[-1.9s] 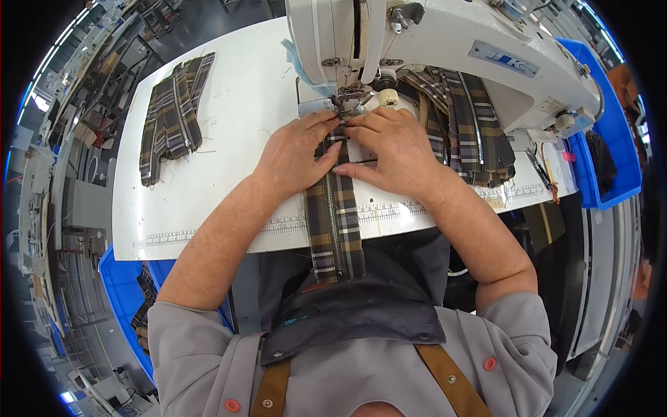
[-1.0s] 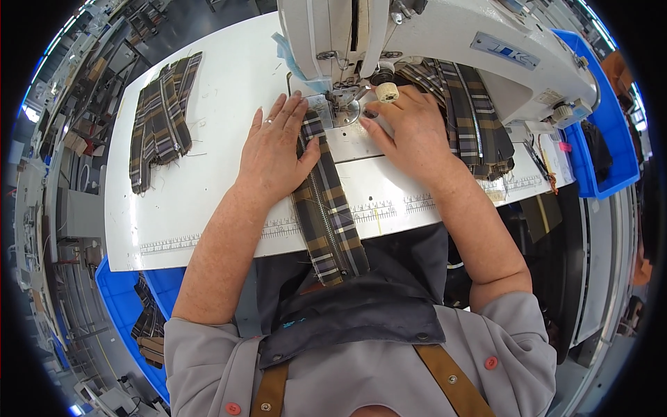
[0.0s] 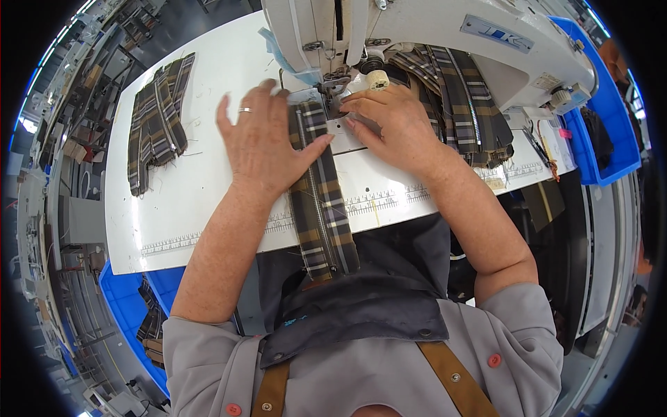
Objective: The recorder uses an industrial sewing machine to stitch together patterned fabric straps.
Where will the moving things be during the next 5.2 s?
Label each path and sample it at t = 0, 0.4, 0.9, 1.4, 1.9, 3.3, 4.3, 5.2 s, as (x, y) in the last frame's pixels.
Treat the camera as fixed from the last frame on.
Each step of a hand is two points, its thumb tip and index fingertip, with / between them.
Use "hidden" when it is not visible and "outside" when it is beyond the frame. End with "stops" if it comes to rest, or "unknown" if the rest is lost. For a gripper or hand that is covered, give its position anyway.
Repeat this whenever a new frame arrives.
plaid fabric strap with zipper: (318, 188) (324, 195) (326, 192) (328, 190) (324, 164) (278, 71) (270, 164) hidden
left hand: (321, 135)/(285, 93) (325, 140)/(316, 121) (323, 130)/(318, 112) (324, 138)/(322, 113) (324, 141)/(320, 108) (324, 128)/(318, 101) (284, 250)/(295, 232) (211, 152)/(186, 128)
right hand: (353, 124)/(349, 111) (353, 120)/(348, 109) (341, 133)/(336, 116) (343, 144)/(337, 116) (339, 148)/(337, 115) (339, 142)/(338, 114) (349, 133)/(339, 110) (350, 133)/(349, 117)

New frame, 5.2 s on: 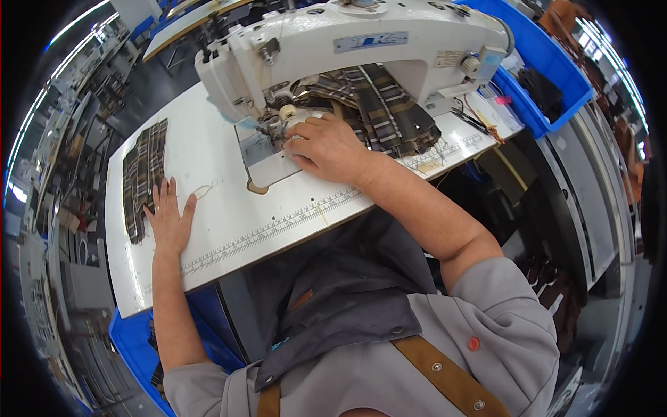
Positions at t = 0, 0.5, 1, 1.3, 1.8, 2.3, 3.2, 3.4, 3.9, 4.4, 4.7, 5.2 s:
plaid fabric strap with zipper: (384, 106) (392, 111) (285, 218) (269, 222) (293, 219) (291, 210) (264, 211) (262, 210) (264, 210) (259, 210) (286, 212) (287, 203)
left hand: (195, 199)/(171, 182) (237, 199)/(231, 169) (267, 145)/(279, 140) (240, 167)/(235, 149) (279, 175)/(269, 157) (276, 160)/(272, 143) (269, 156)/(259, 142) (267, 156)/(258, 139) (266, 157)/(259, 140) (253, 156)/(252, 139) (271, 164)/(271, 144) (275, 169)/(272, 155)
right hand: (297, 159)/(293, 147) (389, 119)/(410, 93) (295, 252)/(289, 238) (284, 237)/(281, 229) (295, 182)/(287, 160) (292, 171)/(287, 150) (264, 172)/(270, 155) (265, 171)/(271, 153) (266, 172)/(271, 154) (268, 172)/(273, 155) (287, 173)/(286, 153) (292, 170)/(284, 150)

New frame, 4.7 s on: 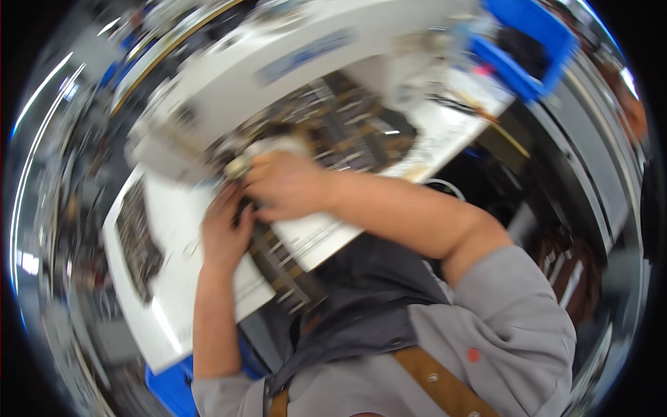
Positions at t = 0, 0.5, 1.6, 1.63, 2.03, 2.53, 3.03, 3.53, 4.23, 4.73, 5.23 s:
plaid fabric strap with zipper: (271, 255) (262, 250) (217, 199) (216, 197) (191, 185) (178, 179) (193, 247) (257, 284) (267, 263) (264, 258) (263, 253)
left hand: (245, 208)/(240, 188) (251, 213)/(244, 199) (254, 212)/(244, 195) (253, 212)/(244, 195) (253, 209)/(239, 188) (254, 204)/(231, 182) (210, 261)/(193, 239) (272, 274)/(265, 262) (283, 253)/(244, 199) (279, 244)/(241, 192) (280, 238)/(241, 187)
right hand: (263, 214)/(257, 194) (266, 212)/(253, 192) (265, 208)/(254, 190) (266, 208)/(254, 190) (265, 206)/(253, 188) (266, 204)/(255, 186) (266, 200)/(255, 185) (267, 201)/(252, 189) (266, 207)/(256, 197) (263, 204)/(253, 189) (268, 212)/(254, 191)

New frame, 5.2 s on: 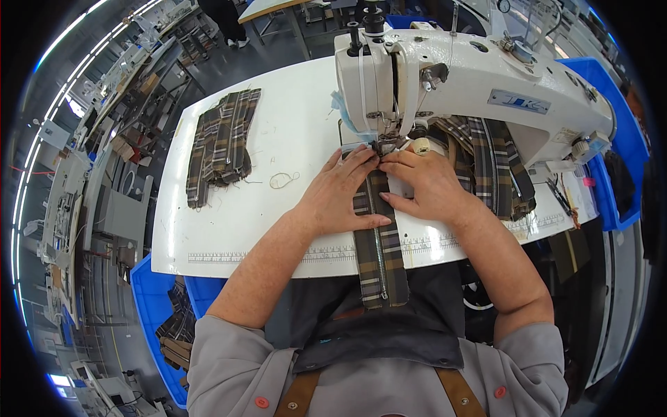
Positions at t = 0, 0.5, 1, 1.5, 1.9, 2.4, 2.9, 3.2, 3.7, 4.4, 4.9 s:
plaid fabric strap with zipper: (376, 229) (373, 197) (360, 157) (349, 131) (334, 109) (334, 111) (203, 152) stops
plaid fabric strap with zipper: (492, 167) (492, 167) (492, 167) (492, 167) (492, 167) (492, 167) (492, 167) (492, 167) (481, 166) (486, 166) (471, 204)
left hand: (382, 223)/(373, 157) (387, 222)/(370, 157) (384, 215)/(373, 157) (378, 205)/(373, 162) (374, 191)/(370, 152) (350, 164)/(354, 155) (225, 161)/(230, 149) (251, 172)/(251, 147) (366, 206)/(354, 163) (300, 266)/(275, 216) (351, 230)/(371, 225)
right hand: (389, 195)/(386, 168) (390, 195)/(386, 166) (387, 193)/(387, 167) (387, 191)/(386, 167) (388, 188)/(388, 168) (389, 187)/(387, 168) (390, 184)/(384, 165) (393, 183)/(388, 166) (461, 147)/(470, 135) (481, 157)/(499, 134) (474, 179)/(478, 162)

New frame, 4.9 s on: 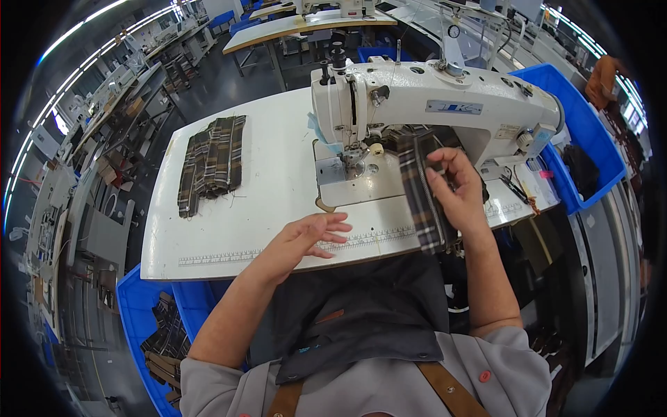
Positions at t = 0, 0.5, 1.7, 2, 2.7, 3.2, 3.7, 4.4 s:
plaid fabric strap with zipper: (425, 193) (352, 231) (350, 235) (349, 232) (343, 197) (336, 165) (328, 157) (301, 137)
left hand: (327, 219)/(344, 221) (358, 197)/(356, 185) (342, 188)/(345, 172) (341, 187)/(345, 171) (347, 201)/(346, 173) (344, 200)/(344, 170) (342, 199)/(342, 170) (336, 189)/(329, 157)
right hand: (428, 175)/(430, 161) (366, 197)/(372, 178) (355, 192)/(356, 175) (356, 193)/(356, 177) (358, 194)/(354, 179) (355, 193)/(354, 179) stops

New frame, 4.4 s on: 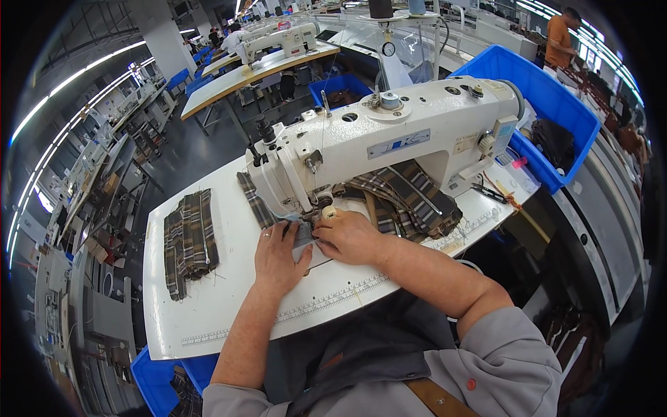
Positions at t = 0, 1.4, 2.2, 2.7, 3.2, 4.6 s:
plaid fabric strap with zipper: (260, 208) (326, 292) (329, 292) (328, 291) (320, 275) (286, 214)
left hand: (307, 248)/(292, 219) (329, 290)/(304, 241) (327, 265)/(310, 231) (324, 259)/(309, 229) (324, 263)/(310, 229) (315, 252)/(307, 228)

